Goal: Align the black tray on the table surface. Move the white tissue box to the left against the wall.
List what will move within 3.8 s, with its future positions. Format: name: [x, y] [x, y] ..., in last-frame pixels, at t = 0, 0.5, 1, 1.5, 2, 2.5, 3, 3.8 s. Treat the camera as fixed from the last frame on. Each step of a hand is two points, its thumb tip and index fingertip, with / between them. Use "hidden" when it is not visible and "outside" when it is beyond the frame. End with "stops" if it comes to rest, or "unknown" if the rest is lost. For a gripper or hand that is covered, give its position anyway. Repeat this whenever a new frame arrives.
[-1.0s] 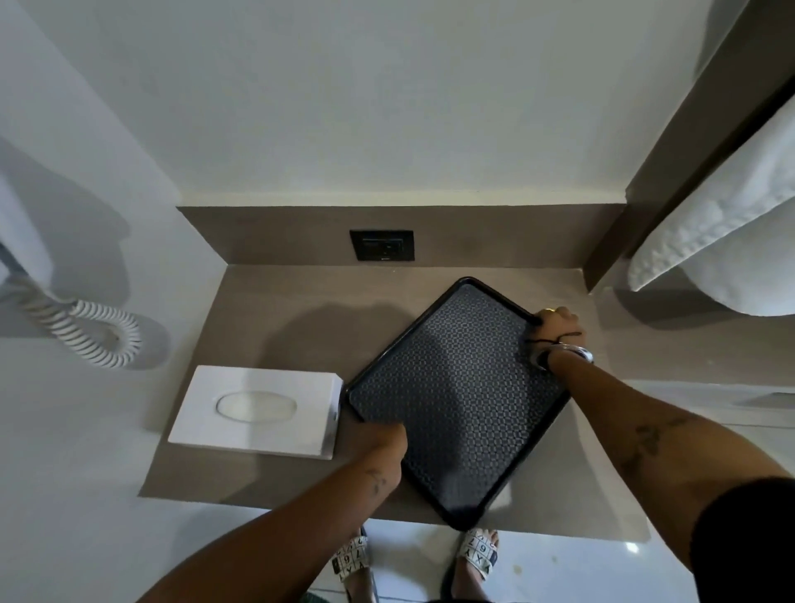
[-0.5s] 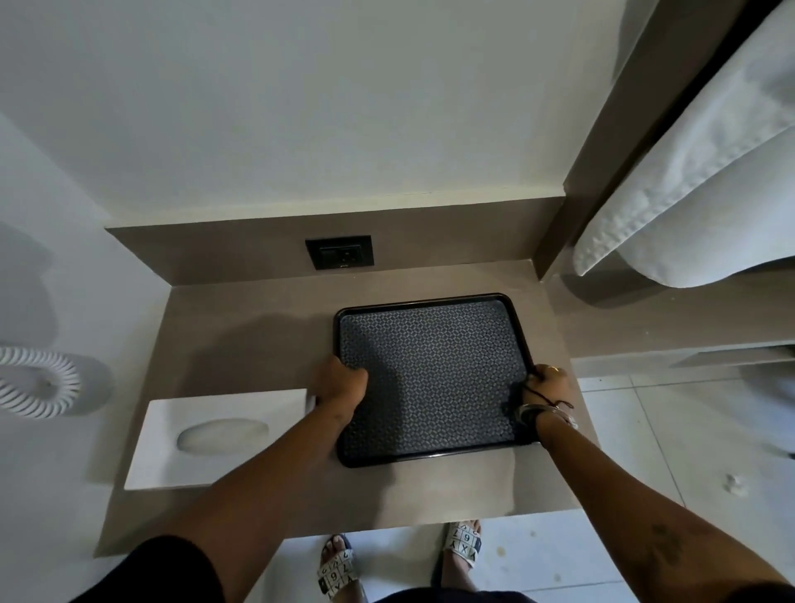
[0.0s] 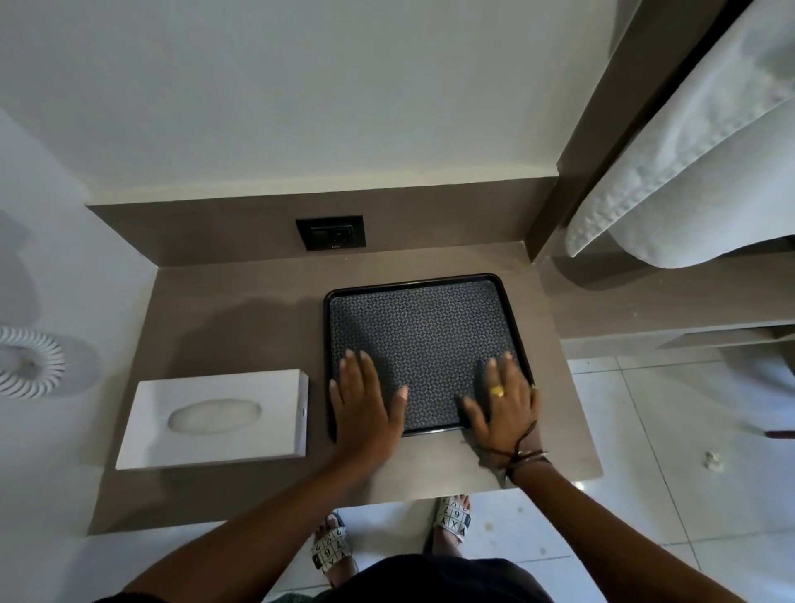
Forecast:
black rectangular tray: [425, 353] [423, 337] [415, 309] stops
white tissue box: [215, 418] [215, 418] [215, 418] [215, 418] [218, 416] [184, 358] [182, 346] [160, 327]
left hand: [402, 387]/[362, 354] [407, 435]/[383, 393] [397, 390]/[373, 349] [366, 385]/[341, 334] [218, 470]/[229, 369] [229, 367]/[153, 328] [227, 337]/[146, 329] [221, 354]/[174, 316]
right hand: [466, 396]/[490, 366] [430, 424]/[454, 383] [423, 380]/[446, 347] [380, 434]/[389, 381] [331, 478]/[341, 419] [332, 477]/[339, 419] [335, 472]/[340, 417] [336, 471]/[341, 417]

